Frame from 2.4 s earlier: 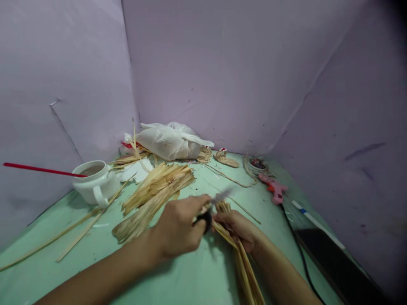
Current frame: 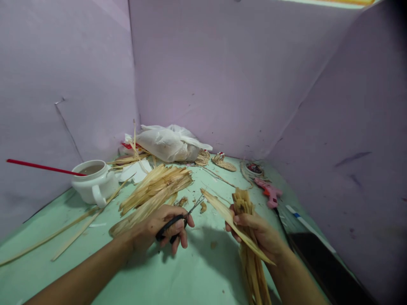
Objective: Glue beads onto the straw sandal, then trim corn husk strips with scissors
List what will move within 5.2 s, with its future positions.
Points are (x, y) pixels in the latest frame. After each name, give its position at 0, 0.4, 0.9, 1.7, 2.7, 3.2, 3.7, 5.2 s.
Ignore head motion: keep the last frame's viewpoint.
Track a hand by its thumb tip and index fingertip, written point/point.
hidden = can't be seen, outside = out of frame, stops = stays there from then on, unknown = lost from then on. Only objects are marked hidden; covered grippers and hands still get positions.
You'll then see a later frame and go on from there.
black-handled scissors: (182, 217) (181, 221) (185, 225) (187, 227) (159, 199) (151, 180) (171, 187) (190, 201)
bundle of corn husk strips: (250, 246) (246, 245) (243, 250) (244, 249) (253, 242) (250, 245) (250, 248) (243, 240)
tapered pale corn husk: (235, 225) (229, 227) (233, 239) (233, 238) hidden hidden hidden hidden
wide pale corn husk: (141, 213) (141, 213) (141, 213) (141, 213) (144, 223) (159, 189) (149, 186) (149, 186)
left hand: (186, 221)/(191, 227) (191, 235)/(191, 222) (191, 241)/(194, 229) (186, 244)/(196, 230) (152, 207)/(155, 207) (156, 186)/(154, 174) (167, 197)/(171, 192) (201, 207)/(201, 200)
right hand: (233, 220)/(231, 215) (225, 217)/(223, 215) (214, 225)/(225, 232) (213, 224)/(225, 232) (245, 208)/(254, 219) (235, 210)/(237, 215) (232, 213)/(233, 216) (229, 203)/(232, 210)

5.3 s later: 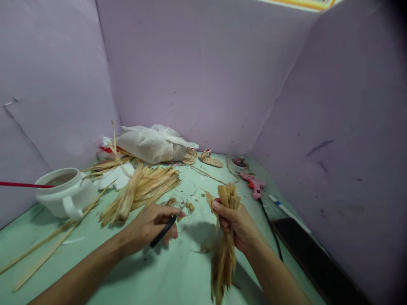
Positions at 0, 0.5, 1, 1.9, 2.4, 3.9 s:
black-handled scissors: (171, 223) (175, 229) (171, 219) (121, 179) (106, 167) (185, 193)
bundle of corn husk strips: (226, 237) (221, 242) (223, 241) (245, 224) (236, 225) (225, 229)
wide pale corn husk: (129, 194) (129, 194) (129, 194) (121, 198) (127, 172) (210, 225)
narrow tan corn husk: (212, 206) (203, 216) (206, 229) hidden hidden hidden
left hand: (178, 225)/(185, 218) (171, 247)/(186, 238) (175, 231)/(181, 220) (129, 186)/(124, 185) (123, 177)/(121, 164) (200, 203)/(195, 192)
right hand: (211, 203)/(215, 207) (201, 218)/(206, 215) (207, 210)/(210, 210) (249, 188)/(249, 199) (228, 198)/(233, 203) (216, 208)/(209, 198)

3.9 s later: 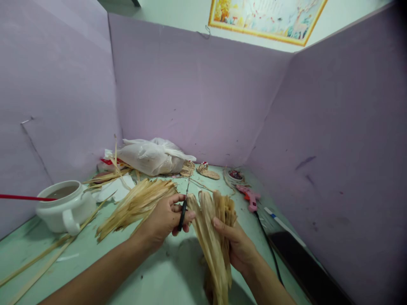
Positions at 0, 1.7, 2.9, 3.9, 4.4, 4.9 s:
black-handled scissors: (184, 206) (141, 182) (184, 200) (192, 221) (170, 194) (162, 198)
bundle of corn husk strips: (223, 241) (238, 245) (223, 254) (228, 250) (227, 260) (269, 253)
wide pale corn husk: (209, 237) (239, 241) hidden hidden hidden hidden
long pale corn husk: hidden (137, 236) (140, 257) (140, 257) (140, 257) (138, 253)
curled tan corn husk: hidden hidden (215, 251) (217, 257) (221, 260) hidden
left hand: (199, 215)/(194, 205) (145, 184)/(142, 182) (195, 214)/(188, 202) (183, 235)/(186, 238) (169, 202)/(170, 203) (159, 204)/(159, 203)
right hand: (213, 220)/(207, 211) (238, 204)/(235, 201) (210, 221)/(211, 217) (212, 216)/(217, 212) (209, 216)/(211, 216) (283, 221)/(278, 223)

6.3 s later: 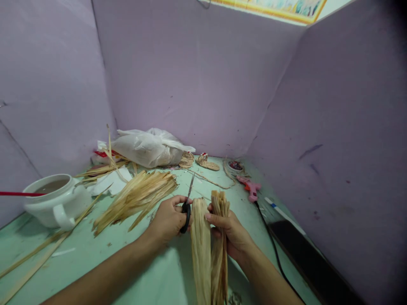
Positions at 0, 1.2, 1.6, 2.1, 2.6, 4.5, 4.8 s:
black-handled scissors: (188, 204) (185, 204) (186, 206) (187, 205) (191, 220) (176, 197) hidden
bundle of corn husk strips: (219, 246) (213, 250) (214, 252) (227, 248) (226, 249) (229, 256) (232, 252)
long pale corn husk: (201, 250) (196, 253) (200, 255) (235, 254) (236, 258) (247, 263) (233, 257)
left hand: (194, 220)/(194, 204) (192, 218)/(189, 201) (194, 219)/(190, 202) (192, 215)/(194, 208) (186, 229)/(189, 234) (177, 212)/(179, 210) unknown
right hand: (205, 216)/(209, 209) (196, 226)/(199, 222) (196, 222)/(198, 221) (211, 210)/(214, 206) (210, 215)/(214, 210) (209, 218)/(211, 213) (217, 206)/(219, 208)

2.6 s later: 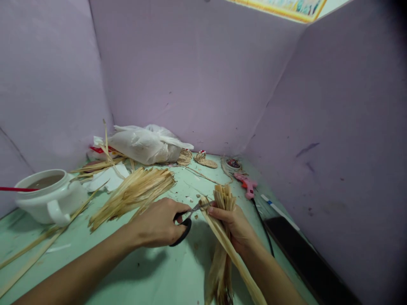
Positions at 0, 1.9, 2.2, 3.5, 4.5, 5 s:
black-handled scissors: (188, 216) (174, 194) hidden (191, 206) (188, 218) (185, 217)
bundle of corn husk strips: (223, 244) (226, 251) (229, 247) (211, 250) (232, 245) (227, 242)
long pale corn husk: (233, 252) (243, 258) (233, 251) hidden hidden hidden
short corn husk strip: hidden hidden hidden (192, 238) (220, 211) (213, 205)
left hand: (184, 225)/(187, 230) (175, 208)/(177, 206) unknown
right hand: (208, 211)/(211, 206) (207, 214)/(208, 210) (215, 202)/(217, 204) (201, 208)/(199, 212) (216, 200)/(219, 201) (211, 202)/(216, 205)

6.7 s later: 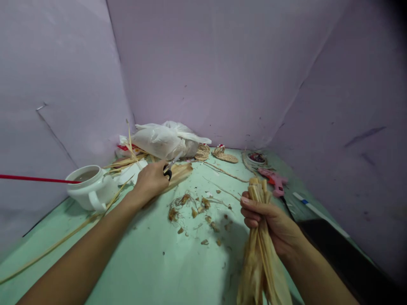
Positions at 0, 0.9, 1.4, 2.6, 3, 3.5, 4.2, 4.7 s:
black-handled scissors: (169, 170) (227, 213) (206, 205) (202, 201) (205, 207) (205, 209) (204, 210) (163, 167)
bundle of corn husk strips: (261, 239) (242, 244) (268, 243) (264, 242) (258, 245) (263, 246) (264, 248) (259, 243)
golden corn husk strip: hidden (229, 218) (253, 226) (251, 226) (246, 232) (253, 234) (255, 237) hidden
left hand: (167, 176)/(170, 170) (229, 232)/(237, 220) (207, 218)/(209, 219) (201, 217)/(208, 212) (201, 223)/(205, 219) (201, 226)/(212, 217) (205, 227)/(212, 216) (161, 174)/(162, 172)
right hand: (241, 202)/(247, 198) (231, 202)/(227, 201) (246, 200)/(243, 197) (243, 202)/(242, 199) (233, 209)/(235, 204) (238, 208)/(237, 203) (236, 213)/(236, 207) (258, 211)/(243, 200)

